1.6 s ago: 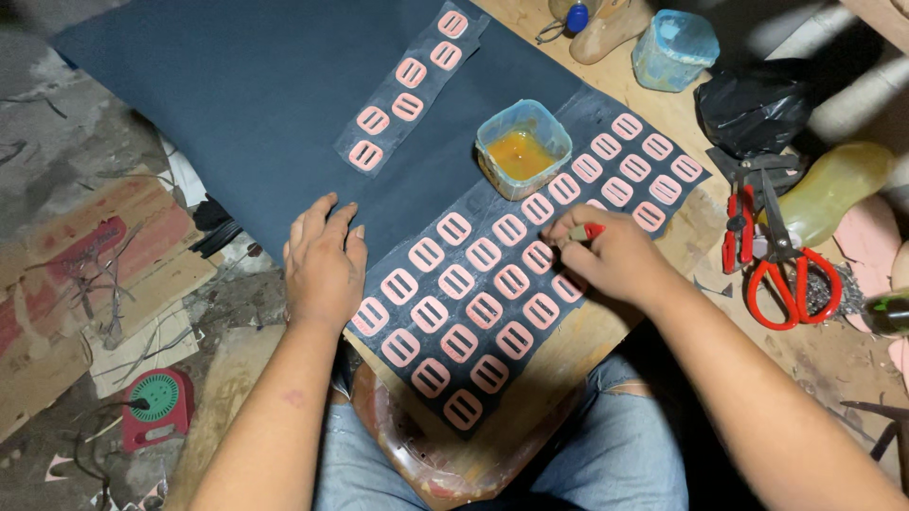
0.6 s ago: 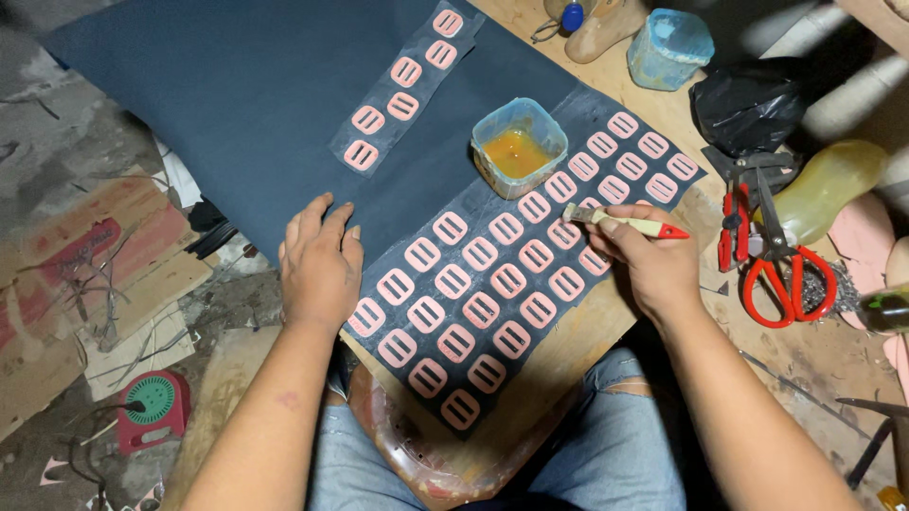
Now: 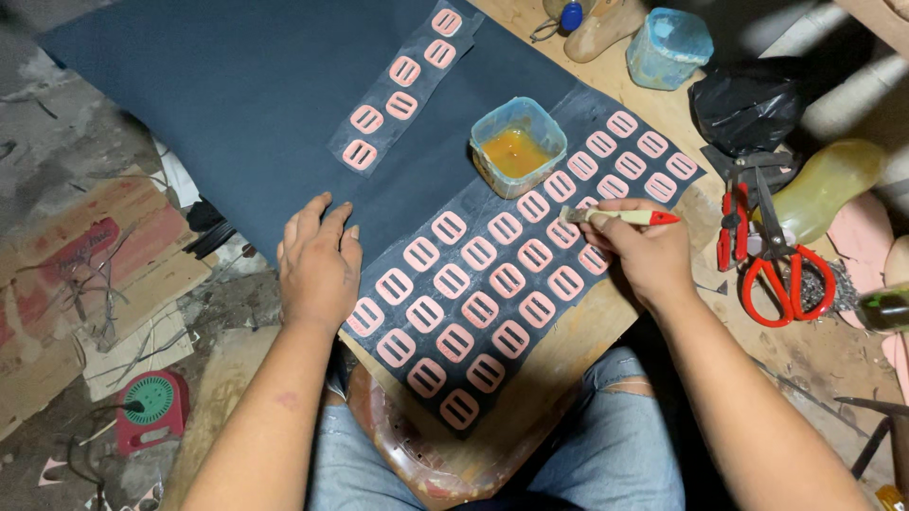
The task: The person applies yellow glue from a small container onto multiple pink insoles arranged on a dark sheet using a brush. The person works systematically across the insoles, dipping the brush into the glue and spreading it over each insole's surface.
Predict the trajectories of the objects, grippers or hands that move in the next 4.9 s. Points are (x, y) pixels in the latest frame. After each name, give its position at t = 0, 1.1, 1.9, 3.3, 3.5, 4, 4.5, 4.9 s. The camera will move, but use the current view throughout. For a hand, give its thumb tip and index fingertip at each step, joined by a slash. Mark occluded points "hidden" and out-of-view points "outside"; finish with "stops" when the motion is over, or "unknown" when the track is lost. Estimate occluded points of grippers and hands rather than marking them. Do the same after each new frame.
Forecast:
small glue brush with red-tipped handle: (621, 217) (607, 239) hidden (616, 186) (623, 166) (597, 153) (631, 165) (619, 171)
left hand: (353, 233)/(347, 207) (350, 242)/(341, 236) (315, 297)/(307, 278) (342, 189)/(326, 202) stops
right hand: (598, 222)/(594, 213) (588, 250)/(584, 241) (443, 285)/(454, 281) (598, 191)/(602, 190) (601, 181)/(612, 178) (579, 169)/(595, 170) (607, 180)/(616, 178) (599, 188)/(603, 184)

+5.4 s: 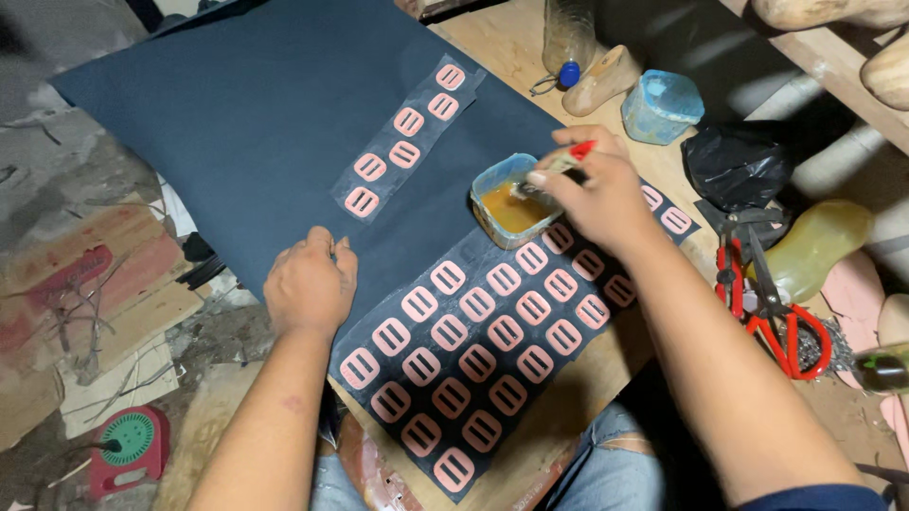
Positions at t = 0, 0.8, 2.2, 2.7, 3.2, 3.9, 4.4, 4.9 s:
small glue brush with red-tipped handle: (555, 168) (632, 268) (617, 237) (623, 241) (631, 266) (648, 243) (641, 221) (637, 200)
right hand: (541, 182)/(547, 168) (616, 263)/(622, 277) (598, 256)/(602, 259) (607, 249)/(611, 248) (614, 270)/(613, 260) (619, 255)/(630, 260) (611, 221)/(613, 231) (611, 208)/(616, 197)

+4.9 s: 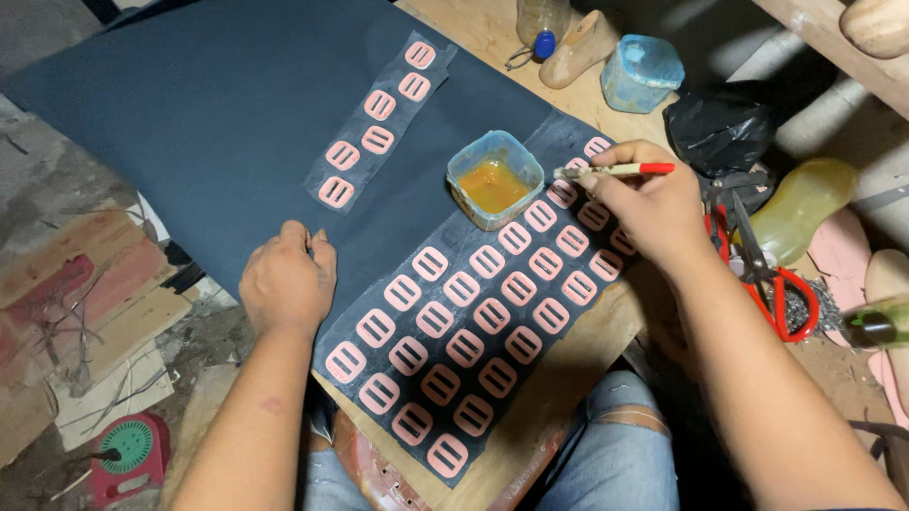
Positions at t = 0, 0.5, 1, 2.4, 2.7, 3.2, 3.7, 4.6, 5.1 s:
small glue brush with red-tipped handle: (614, 170) (568, 109) (644, 178) (641, 201) (644, 211) (547, 127) (645, 163) (599, 204) (623, 216)
right hand: (588, 181)/(592, 169) (537, 130)/(546, 118) (617, 178)/(616, 186) (626, 216)/(622, 209) (627, 225)/(624, 219) (537, 144)/(539, 134) (618, 171)/(630, 183) (592, 215)/(590, 213) (613, 226)/(609, 221)

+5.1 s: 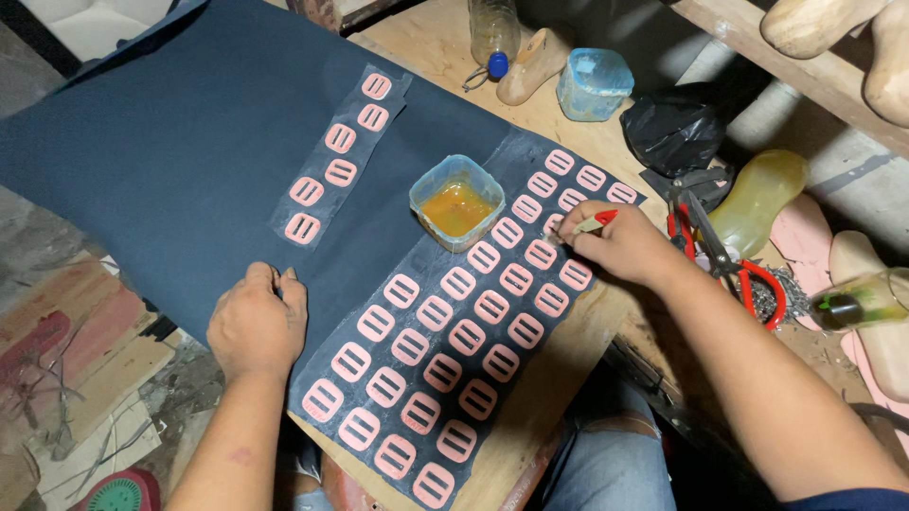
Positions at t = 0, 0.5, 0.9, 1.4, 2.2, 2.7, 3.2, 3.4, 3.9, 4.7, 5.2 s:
small glue brush with red-tipped handle: (582, 227) (591, 207) (573, 197) (573, 198) (590, 183) (564, 188) (582, 192) (573, 178) (582, 219) (551, 224) (623, 360)
right hand: (574, 238)/(570, 234) (573, 225)/(580, 226) (559, 210)/(574, 216) (559, 207)/(578, 203) (568, 193)/(588, 202) (554, 202)/(554, 202) (560, 213)/(571, 218) (554, 190)/(569, 199) (569, 223)/(589, 227) (539, 240)/(534, 242) (635, 346)/(614, 354)

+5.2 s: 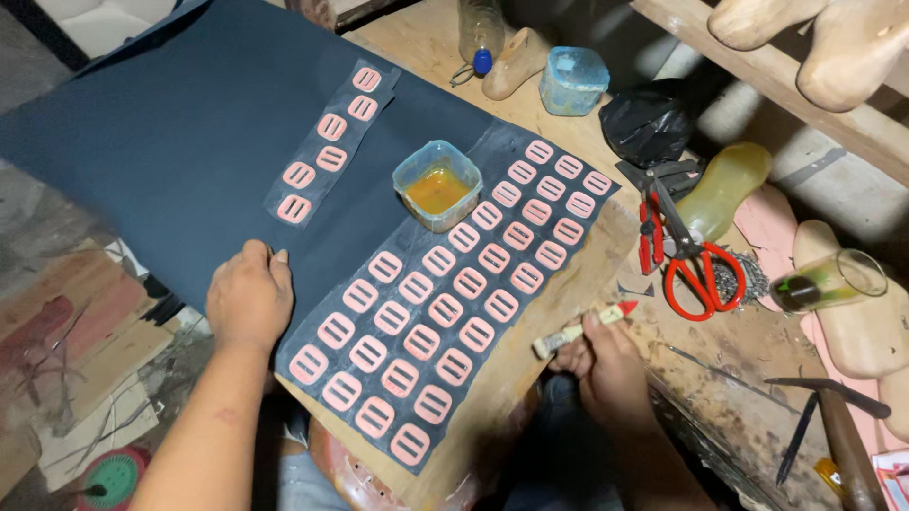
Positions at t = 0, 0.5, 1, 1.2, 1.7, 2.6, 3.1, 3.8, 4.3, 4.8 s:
small glue brush with red-tipped handle: (585, 328) (566, 390) (426, 180) (410, 180) (382, 361) (313, 403) (318, 382) (302, 364) (293, 432) (320, 442)
left hand: (282, 253)/(267, 263) (244, 370)/(232, 347) (227, 460)/(213, 446) (234, 459)/(207, 438) (241, 386)/(225, 358) (280, 396)/(232, 355) (285, 394)/(233, 354) (284, 389)/(238, 356) (285, 394)/(239, 362) (287, 395)/(237, 358)
right hand: (596, 314)/(577, 323) (574, 386)/(556, 375) (408, 191)/(418, 174) (391, 169)/(412, 145) (368, 368)/(371, 357) (295, 423)/(308, 412) (305, 404)/(320, 398) (286, 384)/(310, 368) (271, 445)/(291, 429) (310, 463)/(317, 447)

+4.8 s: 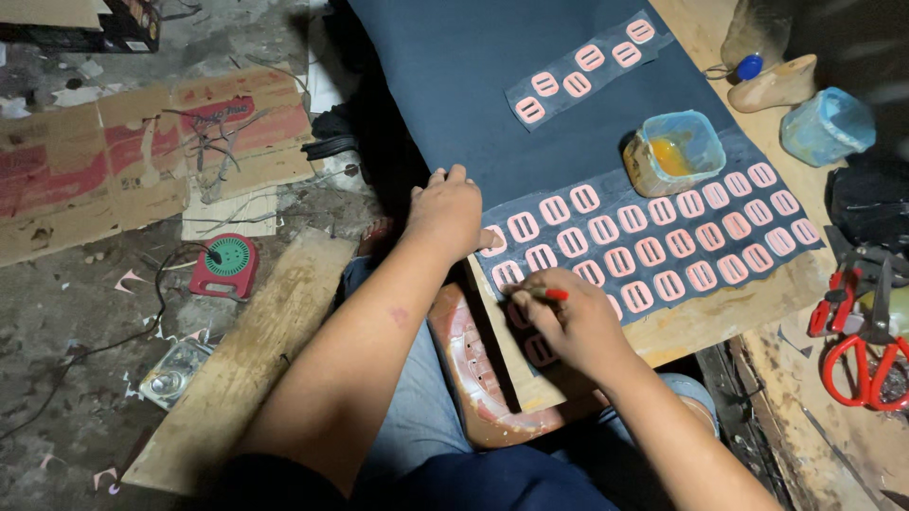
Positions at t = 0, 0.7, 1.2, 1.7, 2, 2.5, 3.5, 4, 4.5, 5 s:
small glue brush with red-tipped handle: (535, 292) (559, 258) (546, 254) (545, 251) (582, 234) (713, 131) (570, 227) (563, 222) (582, 206) (622, 210)
left hand: (496, 248)/(467, 199) (498, 246)/(470, 198) (495, 244)/(471, 202) (496, 245)/(471, 205) (500, 244)/(475, 203) (511, 212)/(505, 176) (528, 228)/(527, 183) stops
right hand: (521, 303)/(528, 295) (544, 268)/(544, 263) (526, 263)/(544, 265) (523, 259)/(533, 261) (572, 234)/(583, 243) (703, 115)/(729, 113) (550, 237)/(566, 236) (546, 235)/(560, 237) (563, 215)/(578, 215) (613, 204)/(622, 208)

